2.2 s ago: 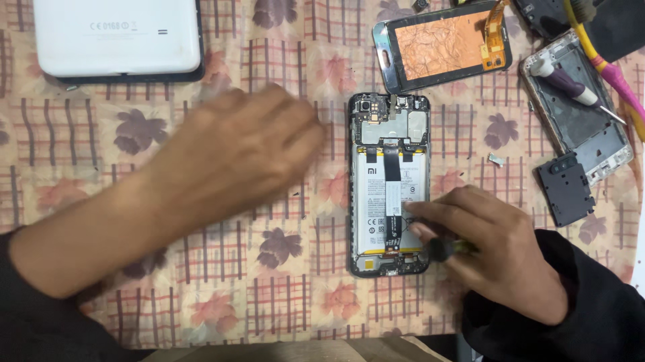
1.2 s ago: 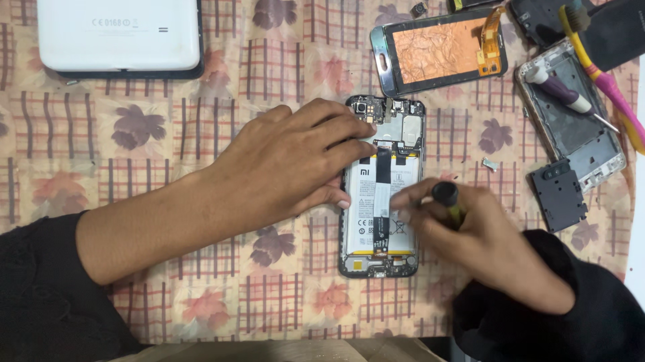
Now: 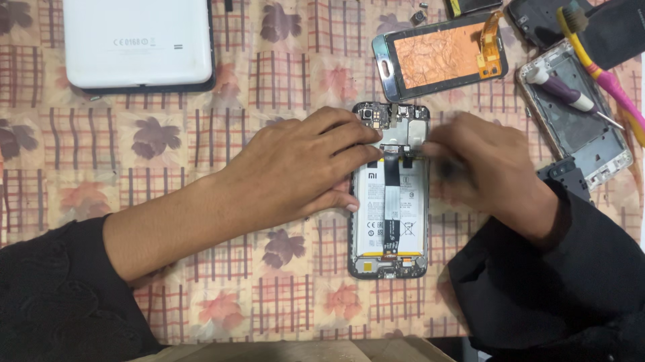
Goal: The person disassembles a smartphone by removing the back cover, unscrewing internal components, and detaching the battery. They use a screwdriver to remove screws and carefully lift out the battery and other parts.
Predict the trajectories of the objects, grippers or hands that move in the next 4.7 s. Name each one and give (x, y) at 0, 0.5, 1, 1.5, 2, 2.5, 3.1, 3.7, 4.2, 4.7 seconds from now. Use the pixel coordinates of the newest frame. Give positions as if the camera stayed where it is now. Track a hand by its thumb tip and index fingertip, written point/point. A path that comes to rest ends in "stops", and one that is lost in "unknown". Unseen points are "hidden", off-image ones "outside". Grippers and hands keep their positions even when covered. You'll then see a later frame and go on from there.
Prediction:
green and black screwdriver: (491, 148) (534, 159) (501, 177) (523, 172) (488, 189) (460, 165) (465, 141) (559, 94) (465, 188) (522, 180)
phone motherboard: (395, 127) (395, 127) (395, 127) (395, 127) (395, 127) (395, 127) (401, 125) (482, 71) (478, 73) (478, 73)
white Mi phone battery: (390, 206) (390, 206) (390, 206) (390, 206) (390, 206) (390, 206) (390, 206) (390, 206) (400, 210) (413, 211)
left hand: (351, 214)/(373, 149) (352, 213)/(372, 148) (352, 214)/(374, 149) (349, 215)/(373, 148) (353, 213)/(375, 150) (351, 210)/(372, 146) (354, 208)/(375, 148) (369, 231)/(385, 159) (360, 261)/(389, 163) (369, 268)/(413, 169)
right hand: (428, 156)/(436, 144) (588, 154)/(498, 148) (473, 167)/(467, 163) (522, 152)/(484, 159) (441, 186)/(449, 175) (433, 163)/(436, 150) (430, 152)/(450, 116) (526, 82)/(561, 74) (424, 178)/(430, 168) (463, 185)/(505, 149)

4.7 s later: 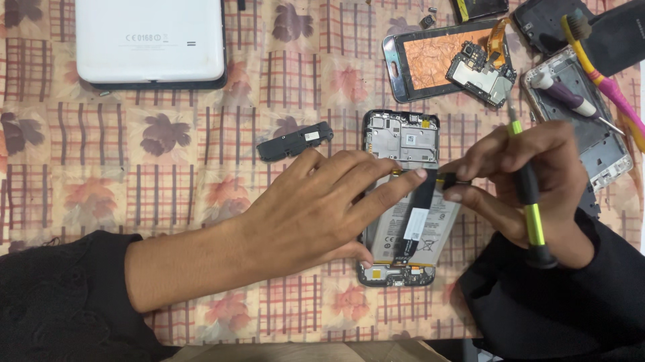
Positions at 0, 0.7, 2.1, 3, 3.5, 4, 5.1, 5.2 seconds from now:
green and black screwdriver: (527, 186) (585, 98) (481, 167) (516, 266) (469, 243) (410, 242) (422, 253) (421, 251)
white Mi phone battery: (415, 217) (515, 162) hidden (502, 162) stops
narrow black speaker module: (294, 142) (294, 142) (297, 137) (357, 180) (352, 188) (328, 191) (349, 191) (349, 190)
left hand: (369, 274)/(416, 173) (363, 299)/(391, 268) (265, 125)/(268, 128) (334, 186)/(339, 171) (339, 191)/(342, 177) (327, 194)/(331, 180) stops
right hand: (466, 190)/(510, 154) (536, 104)/(556, 79) (450, 172)/(458, 127) (446, 238)/(465, 219) (496, 279)/(433, 213) (489, 304)/(407, 213) (522, 327)/(445, 261) (516, 327)/(451, 276)

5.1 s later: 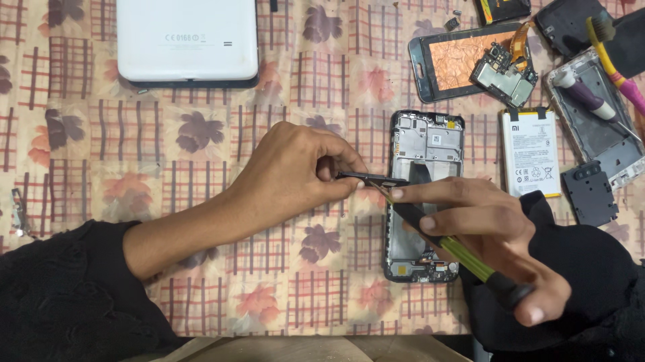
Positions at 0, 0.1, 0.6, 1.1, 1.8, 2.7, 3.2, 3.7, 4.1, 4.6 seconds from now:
green and black screwdriver: (443, 239) (442, 237) (434, 241) (430, 244) (371, 257) (372, 255) (378, 258) (368, 259) (380, 261) (371, 262)
narrow black speaker module: (372, 179) (372, 178) (371, 179) (371, 179) (368, 175) (368, 173) (367, 173) (367, 173) (369, 170) (349, 144)
left hand: (348, 183)/(354, 172) (348, 183)/(353, 172) (348, 184)/(352, 173) (348, 183)/(352, 172) (344, 178)/(347, 171) (345, 179)/(346, 171) (345, 178)/(346, 170) (345, 178)/(347, 170) (346, 175)/(348, 165) (329, 137)/(321, 148)
right hand: (541, 309)/(467, 244) (535, 310)/(473, 259) (517, 313)/(437, 231) (506, 308)/(424, 225) (399, 316)/(377, 344) (402, 326)/(390, 335) (407, 331)/(394, 342) (411, 340)/(384, 338) (416, 355)/(387, 313) (376, 293)/(377, 324)

